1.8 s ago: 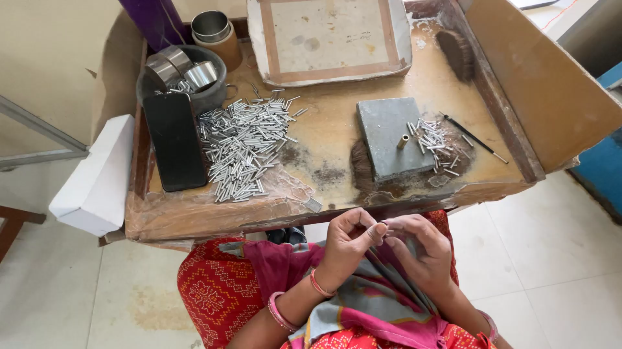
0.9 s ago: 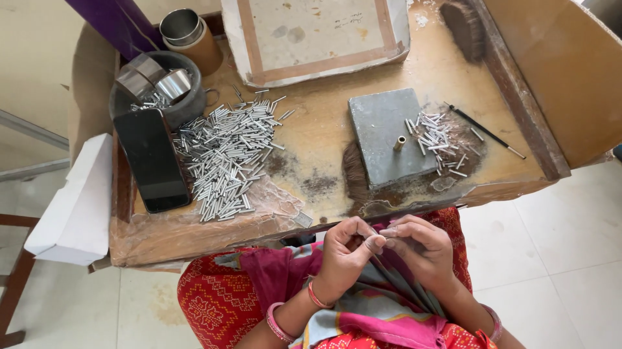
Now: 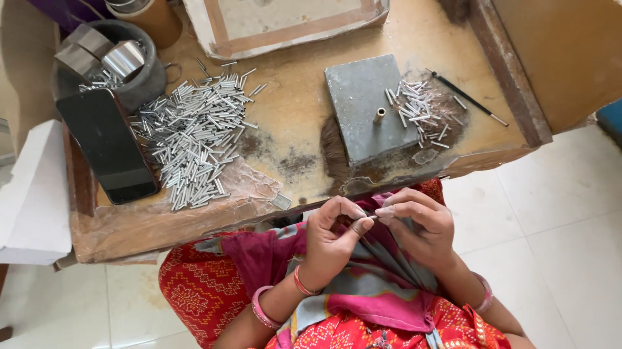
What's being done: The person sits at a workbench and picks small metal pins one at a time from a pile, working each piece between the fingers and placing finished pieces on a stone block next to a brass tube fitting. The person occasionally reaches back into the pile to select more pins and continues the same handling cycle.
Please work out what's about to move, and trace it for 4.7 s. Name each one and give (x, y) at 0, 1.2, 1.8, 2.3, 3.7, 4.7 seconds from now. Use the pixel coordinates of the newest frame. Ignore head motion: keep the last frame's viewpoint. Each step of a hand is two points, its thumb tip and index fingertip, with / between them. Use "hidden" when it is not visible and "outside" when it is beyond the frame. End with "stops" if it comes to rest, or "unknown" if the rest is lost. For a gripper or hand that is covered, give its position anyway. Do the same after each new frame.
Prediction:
small silver metal pin: (372, 217) (382, 214) (380, 223) (382, 226) (344, 201) (346, 245)
left hand: (371, 220)/(360, 218) (377, 224)/(377, 217) (374, 231)/(376, 226) (376, 235)/(377, 228) (340, 233)/(339, 222) (342, 245)/(339, 240)
right hand: (384, 217)/(383, 211) (384, 223)/(400, 203) (386, 223)/(389, 220) (391, 219)/(393, 218) (358, 204)/(352, 195) (356, 245)/(357, 240)

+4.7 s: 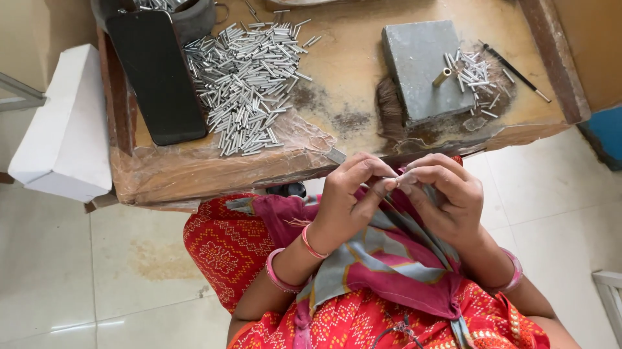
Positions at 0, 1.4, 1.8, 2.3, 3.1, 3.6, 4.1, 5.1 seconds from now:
small silver metal pin: (397, 181) (394, 182) (387, 173) (396, 173) (403, 168) (409, 165) (406, 176) (484, 83)
left hand: (393, 181)/(393, 174) (388, 186)/(382, 182) (383, 174)/(377, 174) (386, 177)/(383, 172) (399, 173)/(397, 167) (403, 169)/(396, 164) (404, 176)/(393, 178) (384, 126)/(383, 109)
right hand: (404, 184)/(408, 177) (405, 190)/(409, 177) (380, 208)/(375, 200) (372, 215)/(368, 205) (369, 202)/(363, 192) (397, 183)/(406, 157) (409, 176)/(416, 170) (483, 83)/(492, 76)

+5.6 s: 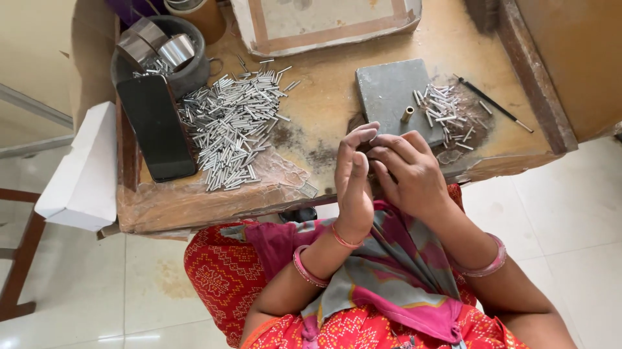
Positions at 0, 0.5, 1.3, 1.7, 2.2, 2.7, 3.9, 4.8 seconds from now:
small silver metal pin: hidden hidden hidden hidden hidden hidden (322, 144) (339, 168)
left hand: (358, 154)/(373, 132) (356, 156)/(359, 148) (367, 177)/(360, 155) (362, 160)/(361, 148) (354, 170)/(357, 140) (388, 192)/(385, 188) (297, 139)/(308, 129) (334, 172)/(335, 167)
right hand: (376, 164)/(373, 150) (372, 159)/(369, 149) (395, 182)/(397, 173) (389, 197)/(388, 184) (397, 185)/(399, 181) (405, 207)/(397, 195) (410, 175)/(415, 169) (408, 175)/(412, 172)

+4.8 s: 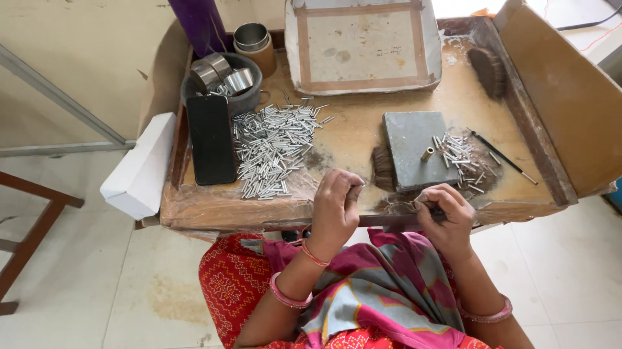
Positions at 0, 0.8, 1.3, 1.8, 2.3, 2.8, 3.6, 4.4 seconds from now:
small silver metal pin: (361, 185) (368, 205) (374, 203) (376, 203) (378, 201) (376, 200) (375, 194) (408, 217)
left hand: (356, 189)/(358, 183) (358, 207)/(363, 205) (365, 206)/(368, 203) (367, 207)/(370, 202) (368, 207)/(374, 199) (367, 206)/(371, 198) (369, 200)/(376, 190) (399, 222)/(405, 209)
right hand: (419, 201)/(424, 198) (419, 197)/(424, 197) (417, 196)/(423, 196) (415, 198)/(420, 195) (413, 195)/(420, 194) (411, 197)/(416, 196) (408, 200)/(411, 196) (415, 219)/(408, 220)

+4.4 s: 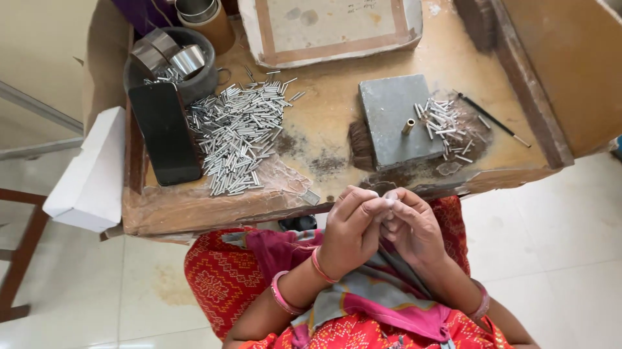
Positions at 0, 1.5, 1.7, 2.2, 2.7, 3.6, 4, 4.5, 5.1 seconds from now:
small silver metal pin: (391, 202) (377, 207) (379, 209) (384, 210) (381, 211) (344, 187) (357, 193) (363, 200) (365, 191)
left hand: (380, 211)/(385, 198) (374, 213)/(367, 211) (375, 215)/(370, 212) (378, 213)/(373, 210) (380, 214)/(372, 211) (338, 190)/(330, 192) (351, 195)/(346, 199) (359, 204)/(350, 202) (364, 192)/(356, 198)
right hand: (399, 201)/(393, 203) (390, 210)/(388, 206) (388, 209)/(385, 206) (393, 213)/(390, 199) (395, 215)/(391, 206) (361, 193)/(357, 168) (392, 194)/(395, 191) (372, 201)/(372, 192) (372, 194)/(372, 187)

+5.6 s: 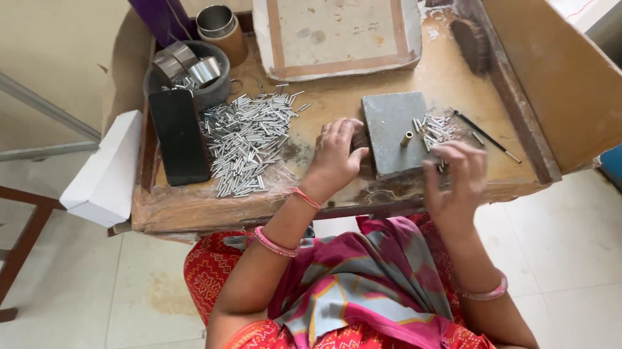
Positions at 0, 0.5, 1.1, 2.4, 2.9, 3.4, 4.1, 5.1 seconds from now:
small silver metal pin: hidden hidden hidden hidden (393, 205) (382, 197) (372, 201) (378, 197)
left hand: (364, 150)/(360, 129) (360, 129)/(369, 125) (354, 163)/(358, 156) (370, 137)/(377, 128) (381, 205)/(390, 199) (373, 197)/(377, 194) (366, 202)/(365, 201) (365, 197)/(372, 192)
right hand: (426, 159)/(435, 151) (369, 177)/(366, 169) (370, 170)/(369, 164) (392, 206)/(393, 199) (394, 210)/(389, 208) (389, 199)/(393, 194) (378, 208)/(376, 199) (386, 203)/(382, 198)

